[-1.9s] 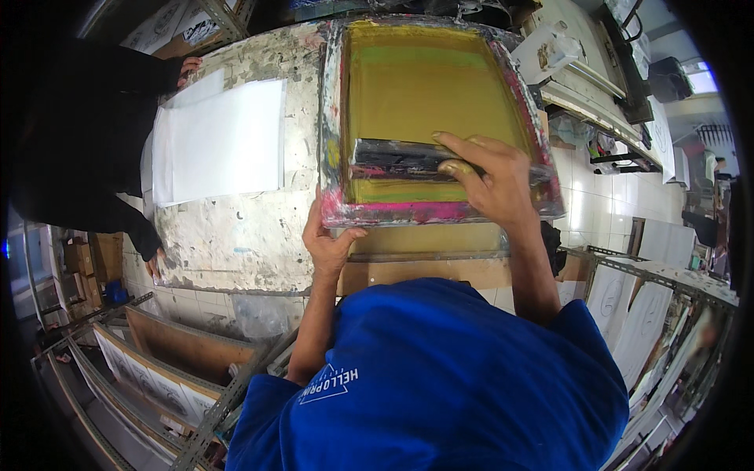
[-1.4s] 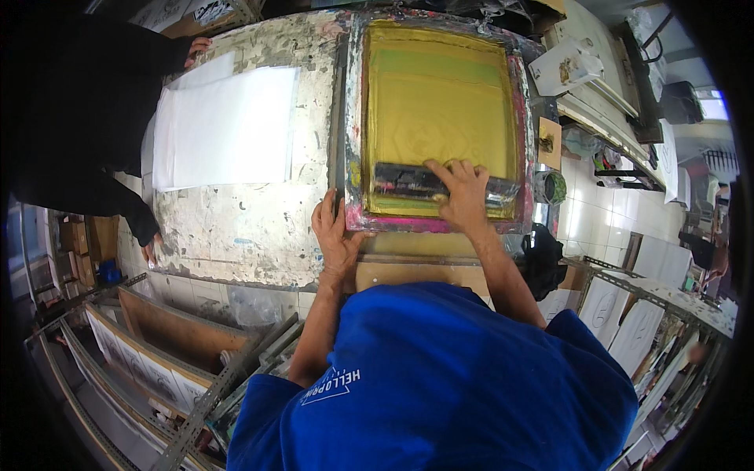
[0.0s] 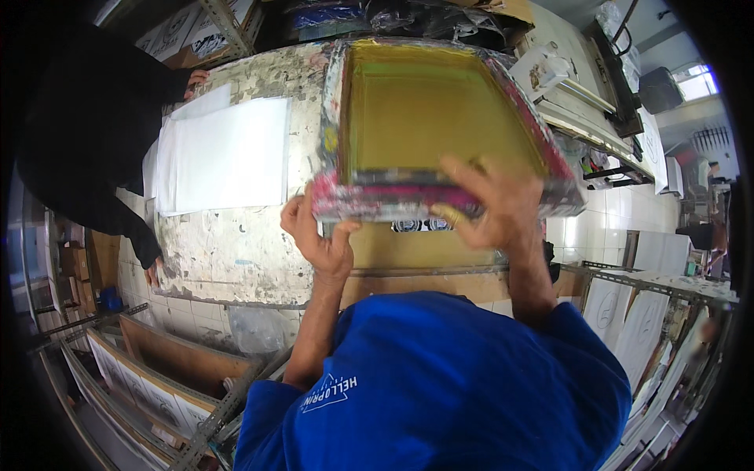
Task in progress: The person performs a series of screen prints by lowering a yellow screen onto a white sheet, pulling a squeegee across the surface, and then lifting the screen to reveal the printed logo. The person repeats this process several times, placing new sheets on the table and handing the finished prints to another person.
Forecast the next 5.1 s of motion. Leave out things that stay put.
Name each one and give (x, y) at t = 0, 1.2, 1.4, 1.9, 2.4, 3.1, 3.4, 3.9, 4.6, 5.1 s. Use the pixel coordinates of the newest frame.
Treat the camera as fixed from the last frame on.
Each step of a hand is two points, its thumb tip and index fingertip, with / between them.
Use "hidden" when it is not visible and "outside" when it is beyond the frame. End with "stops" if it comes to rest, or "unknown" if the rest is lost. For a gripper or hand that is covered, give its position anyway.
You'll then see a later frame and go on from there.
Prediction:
yellow mesh printing screen frame: (438, 127) (442, 30) (426, 31) (416, 26) (413, 17) (415, 17) (416, 24) (435, 30) stops
black squeegee: (436, 179) hidden hidden outside outside outside hidden hidden hidden hidden
white sheet: hidden (380, 145) (319, 167) (195, 223) (195, 223) (195, 223) hidden hidden hidden hidden
white sheet: (230, 155) (230, 155) (230, 155) (230, 155) (229, 155) (265, 156) (362, 167) (419, 150) (416, 153) (397, 154)
left hand: (357, 213)/(305, 182) (305, 185)/(276, 172) (249, 215)/(225, 210) (269, 186)/(253, 174) (279, 188)/(271, 186) (311, 186)/(309, 176) (370, 193)/(361, 165) (431, 176)/(433, 146) (326, 185)/(341, 172) (320, 140)/(325, 136)
right hand: (440, 202)/(441, 156) outside outside (460, 10)/outside (466, 2)/outside (464, 2)/outside (459, 4)/outside (455, 3)/outside (453, 3)/outside (450, 7)/outside

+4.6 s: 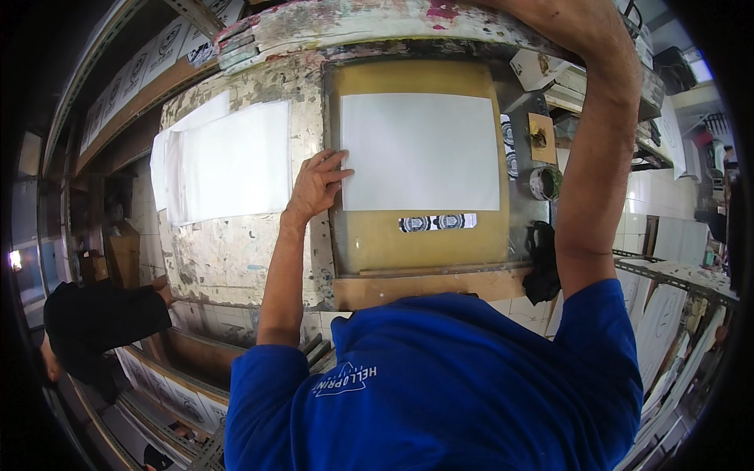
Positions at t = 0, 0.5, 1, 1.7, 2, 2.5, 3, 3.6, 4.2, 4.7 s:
yellow mesh printing screen frame: (412, 26) (413, 23) (418, 25) (414, 21) (412, 21) (414, 24) (421, 31) (427, 129) stops
black squeegee: hidden hidden hidden hidden hidden hidden hidden (444, 164) (424, 48) (446, 189)
white sheet: (419, 152) (384, 166) (357, 209) (407, 135) (428, 147) (428, 157) (430, 158) hidden hidden hidden
left hand: (334, 185)/(348, 171) (318, 146)/(323, 141) (301, 175)/(284, 150) (425, 152)/(413, 116) (451, 167)/(442, 131) (452, 181)/(444, 143) (448, 180)/(440, 139) (378, 252)/(333, 217) (385, 257)/(345, 223) (382, 252)/(343, 220)
right hand: outside outside outside outside outside outside outside (451, 164)/(437, 144) (415, 52)/(403, 39) (446, 195)/(432, 180)

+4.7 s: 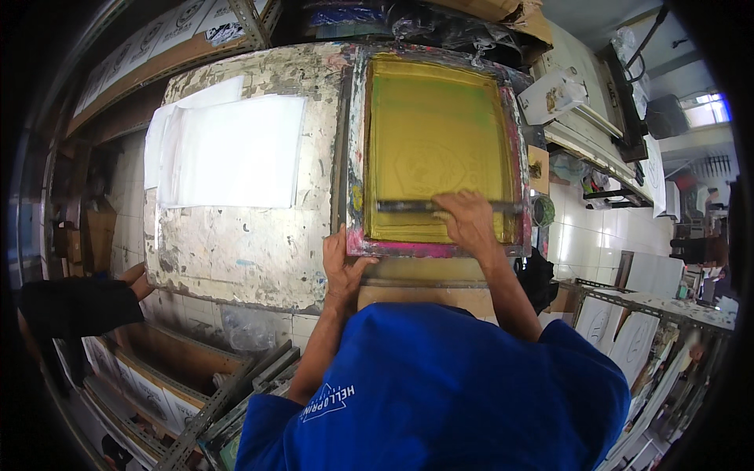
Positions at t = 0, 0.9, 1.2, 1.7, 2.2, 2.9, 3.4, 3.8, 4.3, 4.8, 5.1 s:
yellow mesh printing screen frame: (438, 151) (437, 149) (435, 150) (438, 149) (471, 139) (502, 90) (485, 77) (440, 63) (441, 64) (448, 60) (440, 59)
black squeegee: (450, 206) (448, 159) (448, 105) (453, 153) (474, 183) (514, 48) (510, 39) (496, 30) (499, 29) (498, 25) (495, 31)
white sheet: hidden hidden hidden hidden (439, 232) (443, 177) (423, 175) (284, 182) (66, 294) stops
white sheet: (238, 152) (238, 152) (238, 152) (238, 152) (238, 152) (238, 152) (238, 152) (238, 152) (235, 150) (250, 152) (325, 175)
left hand: (378, 260)/(345, 224) (373, 262)/(348, 228) (376, 262)/(349, 227) (377, 260)/(345, 228) (379, 217)/(320, 175) (376, 204)/(355, 188) (333, 186)/(306, 168) (223, 230)/(194, 233) (292, 190)/(281, 180) (304, 175)/(302, 172) (370, 207)/(370, 186)
right hand: (450, 212)/(438, 196) (441, 171)/(435, 139) (443, 112)/(436, 85) (448, 156)/(436, 137) (465, 218)/(482, 163) (517, 70)/(516, 25) (513, 68)/(520, 18) (538, 75)/(531, 19) (535, 70)/(541, 22) (538, 67)/(541, 21) (534, 68)/(534, 18)

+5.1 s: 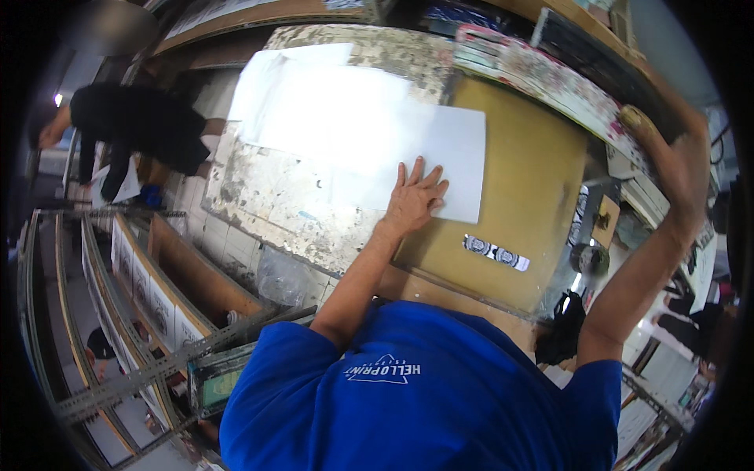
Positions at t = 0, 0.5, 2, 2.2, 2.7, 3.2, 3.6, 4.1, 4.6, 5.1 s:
yellow mesh printing screen frame: (548, 82) (587, 109) hidden (573, 111) (533, 177) (518, 173) (517, 171) (521, 170) (550, 171) (592, 100)
black squeegee: (601, 71) hidden hidden hidden (538, 224) (512, 227) (537, 144) (540, 148) (543, 234) (588, 55)
white sheet: (410, 159) (503, 172) (510, 192) (514, 193) hidden hidden hidden hidden hidden (513, 193)
left hand: (443, 204)/(448, 183) (516, 225)/(530, 206) (491, 226)/(505, 194) (499, 220)/(511, 181) (441, 240)/(412, 182) (426, 250)/(415, 215) (428, 254)/(414, 217) (427, 252)/(413, 215) (436, 218)/(409, 179) (438, 193)/(418, 177)
right hand: (628, 116)/(636, 69) (611, 94)/(626, 57) unknown

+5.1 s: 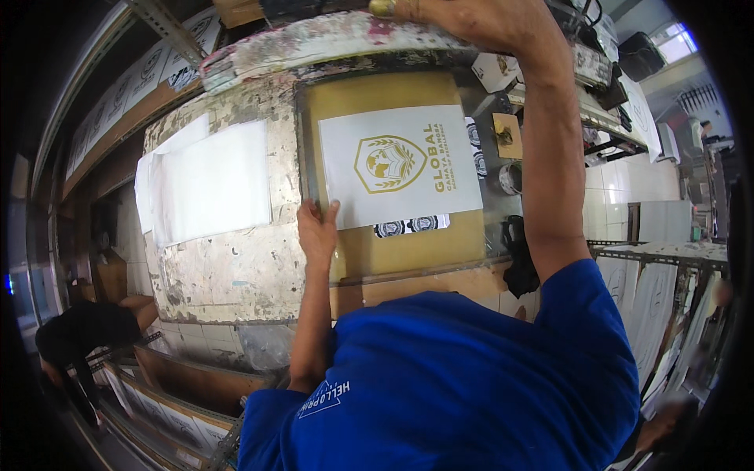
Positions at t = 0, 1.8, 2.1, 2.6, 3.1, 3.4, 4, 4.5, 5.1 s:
yellow mesh printing screen frame: (383, 42) (341, 36) (355, 36) (352, 34) (351, 35) (339, 36) (344, 39) (340, 42) (370, 37)
black squeegee: (353, 6) outside outside outside outside outside outside outside hidden
white sheet: (401, 165) (220, 243) (214, 256) (210, 260) (210, 260) (210, 260) hidden hidden hidden
white sheet: (216, 183) (216, 183) (216, 183) (212, 180) (211, 187) (270, 179) (370, 150) (379, 166) (387, 150)
left hand: (334, 203)/(312, 199) (174, 299)/(173, 296) (169, 304)/(163, 319) (274, 204)/(263, 198) (242, 193)/(239, 193) (352, 205)/(337, 181) (343, 177)/(349, 150) (322, 195)/(316, 178) (394, 185)/(381, 152)
right hand: (385, 8)/outside (402, 15)/outside (434, 18)/outside (425, 16)/outside (427, 18)/outside (392, 20)/outside (390, 20)/outside (386, 21)/outside (386, 16)/outside

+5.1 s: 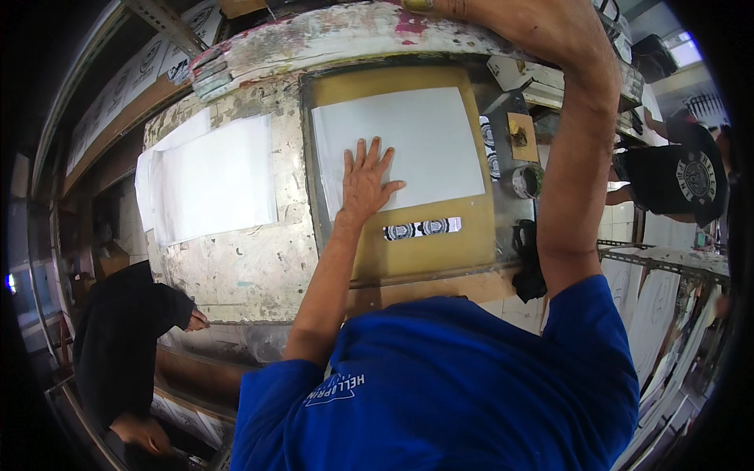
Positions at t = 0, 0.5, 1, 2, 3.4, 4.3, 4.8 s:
yellow mesh printing screen frame: (389, 35) (391, 38) (386, 41) (389, 43) (386, 59) (408, 143) (405, 142)
black squeegee: hidden hidden hidden hidden hidden (424, 211) (413, 102)
white sheet: (398, 151) (411, 161) (411, 167) (411, 167) (394, 200) hidden hidden
left hand: (404, 184)/(391, 150) (416, 198)/(404, 162) (420, 208)/(408, 170) (420, 213)/(411, 172) (343, 189)/(307, 161) (374, 257)/(329, 227) (374, 262)/(331, 231)
right hand: (410, 12)/outside (405, 11)/outside (404, 10)/outside (406, 11)/outside (411, 28)/outside (420, 225)/(402, 191) (409, 115)/(395, 84)

